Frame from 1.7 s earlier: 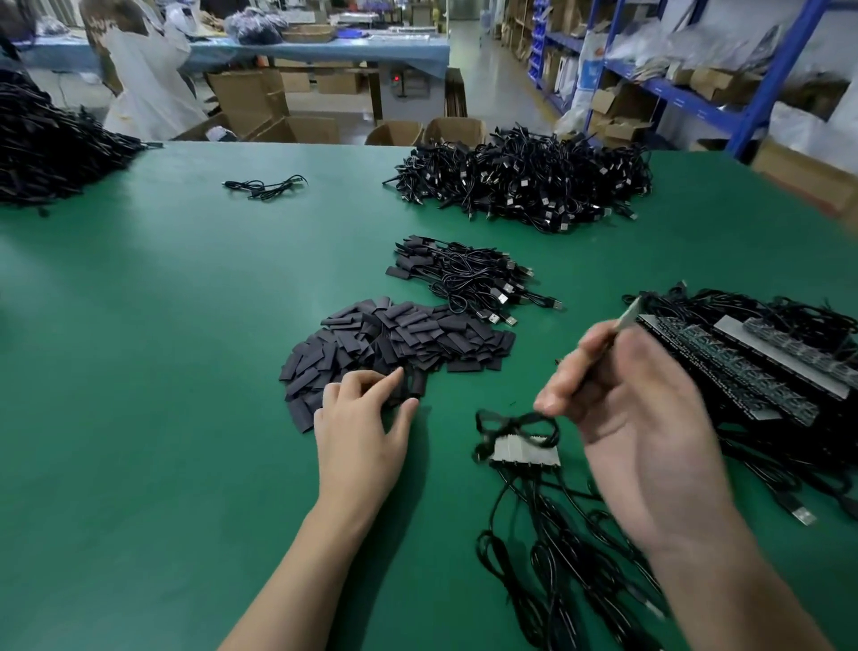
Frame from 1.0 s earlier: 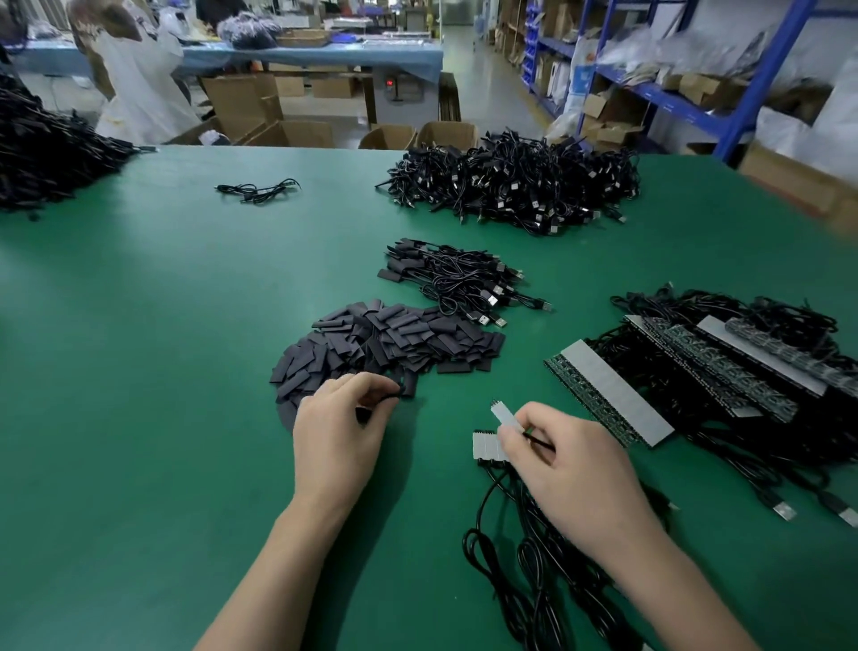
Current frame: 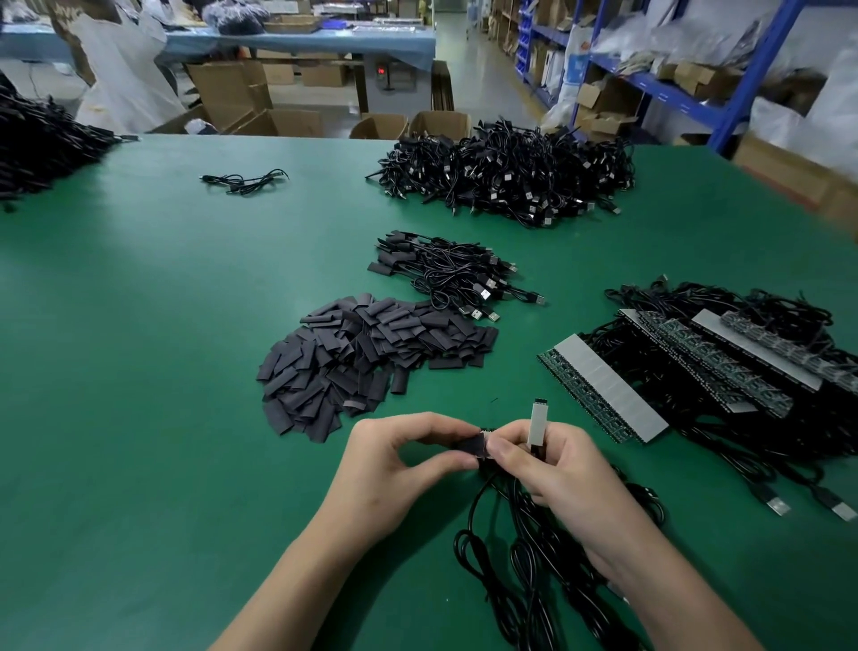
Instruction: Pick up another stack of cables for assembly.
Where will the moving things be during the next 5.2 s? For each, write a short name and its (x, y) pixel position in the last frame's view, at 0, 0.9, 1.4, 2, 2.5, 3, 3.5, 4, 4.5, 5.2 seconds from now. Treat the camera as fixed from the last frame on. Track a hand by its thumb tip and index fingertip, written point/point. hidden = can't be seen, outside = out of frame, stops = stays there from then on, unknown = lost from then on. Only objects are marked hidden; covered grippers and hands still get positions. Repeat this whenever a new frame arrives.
black USB cable with small circuit board: (538, 440) (543, 443) (540, 443) (536, 445) (532, 445) (509, 421) (494, 444) (491, 450) (485, 457) (493, 450)
dark heat-shrink sleeve: (471, 446) (478, 453) (474, 457) (468, 460) (462, 451) (437, 415) (440, 423) (440, 426) (443, 440) (448, 447)
left hand: (475, 458)/(477, 433) (477, 460)/(482, 438) (484, 466)/(485, 440) (485, 466)/(484, 449) (471, 451)/(470, 449) (445, 421)/(449, 407) (450, 430)/(449, 413) (451, 434)/(450, 416) (452, 444)/(456, 429) (460, 456)/(458, 433)
right hand: (490, 442)/(484, 458) (494, 454)/(483, 455) (491, 453)/(496, 466) (489, 460)/(497, 472) (488, 456)/(489, 464) (504, 433)/(485, 417) (491, 445)/(472, 450) (486, 448)/(471, 457) (490, 459)/(473, 463) (498, 446)/(504, 454)

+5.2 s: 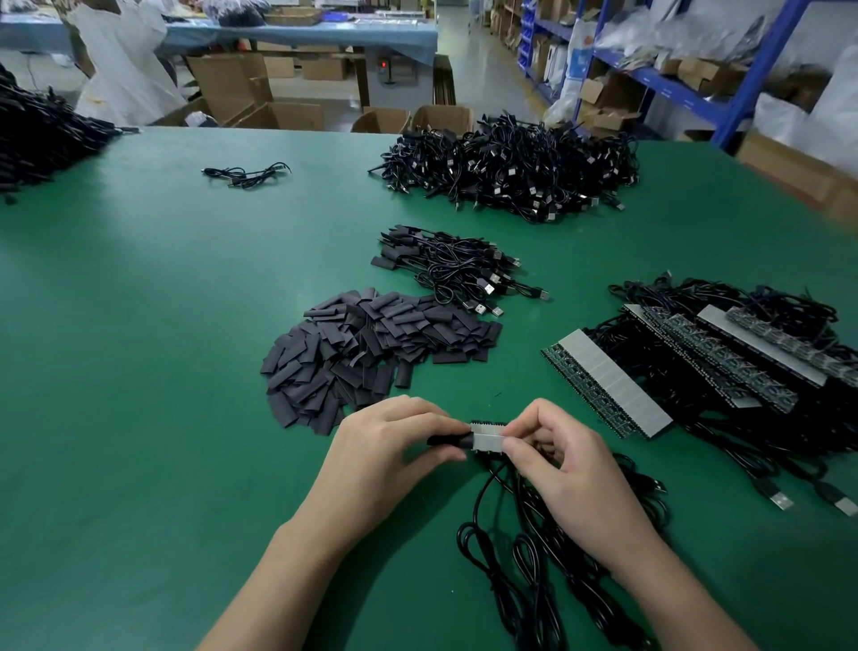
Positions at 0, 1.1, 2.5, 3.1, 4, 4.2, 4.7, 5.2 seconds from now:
black USB cable with small circuit board: (499, 443) (515, 454) (517, 449) (518, 452) (538, 408) (551, 370) (451, 254) (451, 254)
dark heat-shrink sleeve: (453, 440) (462, 445) (481, 421) (484, 425) (451, 360) (442, 358) hidden hidden
circuit board panel with attached black cables: (493, 454) (493, 454) (493, 454) (493, 454) (493, 454) (493, 454) (493, 454) (504, 425)
left hand: (466, 449)/(463, 426) (471, 446)/(467, 436) (462, 427)/(462, 394) (467, 424)/(467, 398) (442, 405)/(427, 367) (480, 437)/(462, 396) (489, 455)/(477, 413) (474, 449)/(473, 402)
right hand: (503, 440)/(509, 448) (490, 460)/(493, 451) (497, 445)/(497, 457) (495, 454)/(509, 457) (523, 426)/(522, 408) (508, 377)/(510, 360) (446, 210)/(455, 204) (485, 429)/(489, 424)

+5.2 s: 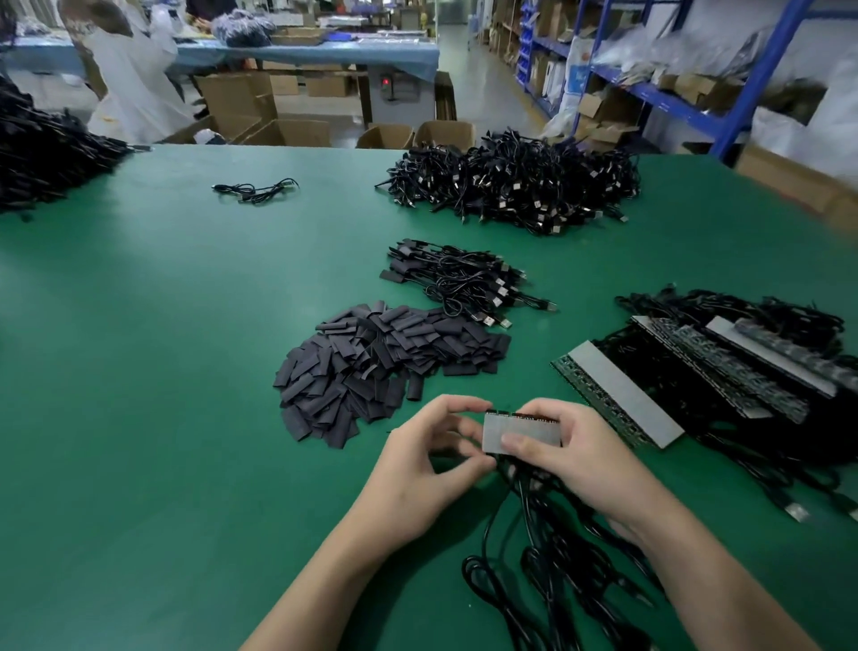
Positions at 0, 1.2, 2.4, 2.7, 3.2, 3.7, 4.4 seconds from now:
circuit board panel with attached black cables: (521, 438) (530, 458) (531, 472) (534, 469) (529, 469) (537, 462) (528, 471)
black USB cable with small circuit board: hidden hidden hidden hidden hidden (478, 474) (524, 429)
left hand: (488, 461)/(487, 415) (504, 458)/(481, 485) (498, 445)/(485, 487) (502, 440)/(488, 486) (500, 441)/(478, 477) (489, 432)/(470, 471) (427, 397)/(424, 401)
right hand: (498, 441)/(503, 437) (499, 462)/(504, 458) (497, 456)/(508, 462) (499, 453)/(508, 459) (501, 455)/(514, 464) (500, 448)/(512, 461) (524, 417)/(506, 430)

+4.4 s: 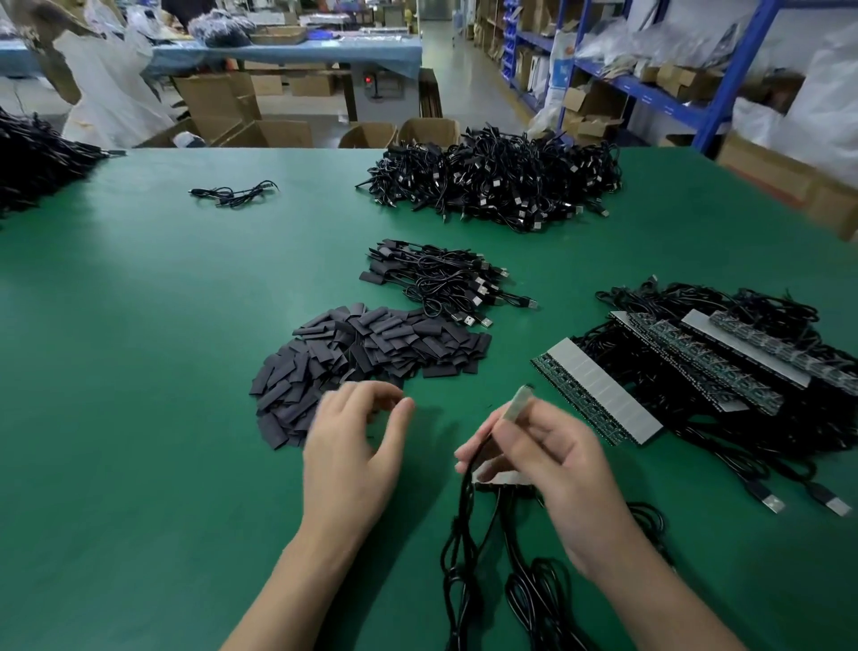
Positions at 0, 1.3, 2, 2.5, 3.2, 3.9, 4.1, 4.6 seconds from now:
black USB cable with small circuit board: (493, 432) (530, 434) (502, 448) (500, 463) (520, 474) (526, 456) stops
dark heat-shrink sleeve: hidden (415, 395) (446, 435) (453, 454) (461, 463) (477, 432) stops
left hand: (402, 401)/(400, 405) (415, 402)/(411, 391) (445, 438)/(444, 427) (452, 462)/(455, 435) (462, 467)/(466, 445) (452, 444)/(450, 416) (454, 445)/(456, 414) (461, 448)/(463, 404)
right hand: (492, 421)/(476, 434) (508, 435)/(525, 466) (498, 447)/(515, 482) (495, 458)/(509, 492) (485, 470)/(502, 480) (495, 451)/(501, 444) (497, 446)/(508, 433) (494, 448)/(505, 427)

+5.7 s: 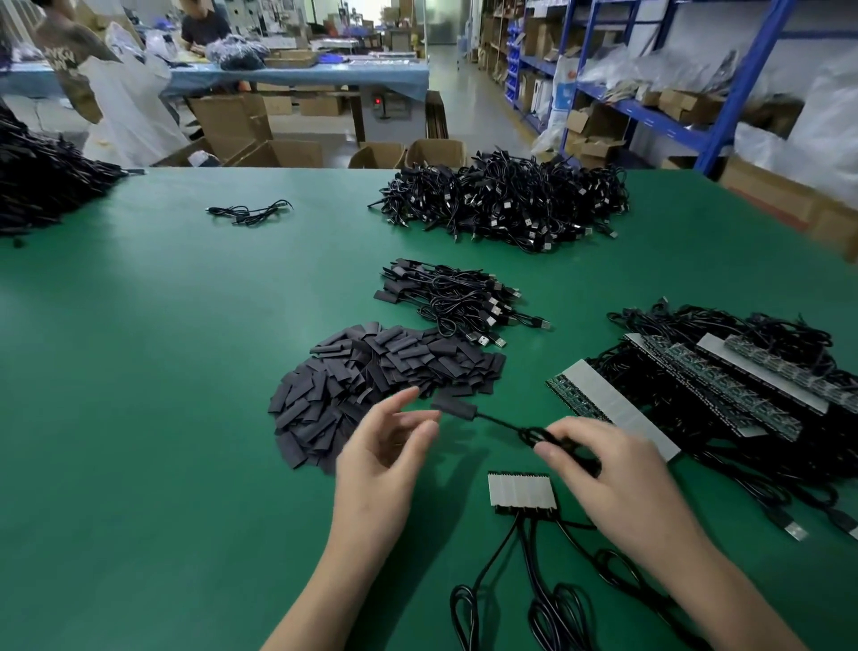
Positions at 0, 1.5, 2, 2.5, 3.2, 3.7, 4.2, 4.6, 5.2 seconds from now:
circuit board panel with attached black cables: (521, 494) (531, 477) (544, 476) (523, 493) (526, 490) (504, 511) stops
black USB cable with small circuit board: (539, 438) (467, 296) hidden hidden hidden hidden hidden hidden hidden
black USB cable with small circuit board: hidden hidden hidden hidden (479, 500) (444, 539) (433, 532) (398, 480) (433, 463)
dark heat-shrink sleeve: hidden hidden hidden hidden hidden hidden hidden (375, 434) (338, 426)
left hand: (432, 427)/(424, 394) (498, 486)/(515, 441) (473, 449)/(496, 448) (500, 470)/(490, 508) (490, 456)/(478, 497) (433, 420)/(458, 441) (397, 432)/(389, 414) (398, 430)/(390, 416) (355, 407)/(357, 407)
right hand: (537, 450)/(538, 460) (517, 471)/(517, 477) (529, 471)/(531, 462) (498, 487)/(502, 490) (496, 482)/(499, 478) (488, 472)/(476, 496) (397, 485)/(419, 476) (393, 479)/(398, 467) (424, 453)/(427, 426)

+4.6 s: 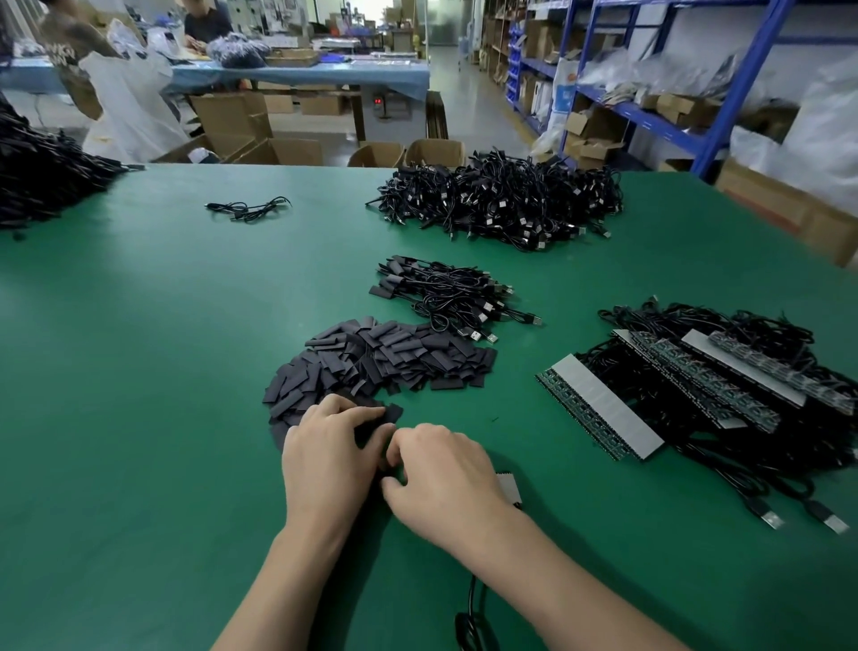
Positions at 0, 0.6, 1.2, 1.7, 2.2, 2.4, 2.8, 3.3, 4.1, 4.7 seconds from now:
black USB cable with small circuit board: (389, 467) (422, 450) (548, 360) (503, 458) (512, 458) (509, 461) (514, 458) (517, 454) (519, 452) (516, 459)
dark heat-shrink sleeve: (367, 424) (331, 415) (381, 428) (425, 460) (441, 476) (439, 474) (452, 473) (455, 458) (460, 465) (455, 476)
left hand: (390, 420)/(382, 407) (348, 397)/(350, 396) (413, 432)/(416, 403) (458, 466)/(455, 417) (473, 491)/(467, 436) (471, 485)/(459, 447) (479, 492)/(468, 442) (467, 467)/(465, 444) (468, 471)/(472, 448) (474, 480)/(472, 461)
right hand: (384, 466)/(389, 455) (414, 441)/(418, 415) (513, 370)/(509, 363) (459, 458)/(466, 477) (467, 466)/(477, 483) (465, 468)/(473, 484) (469, 463)/(476, 480) (467, 461)/(472, 468) (469, 470)/(471, 472) (472, 475)/(477, 487)

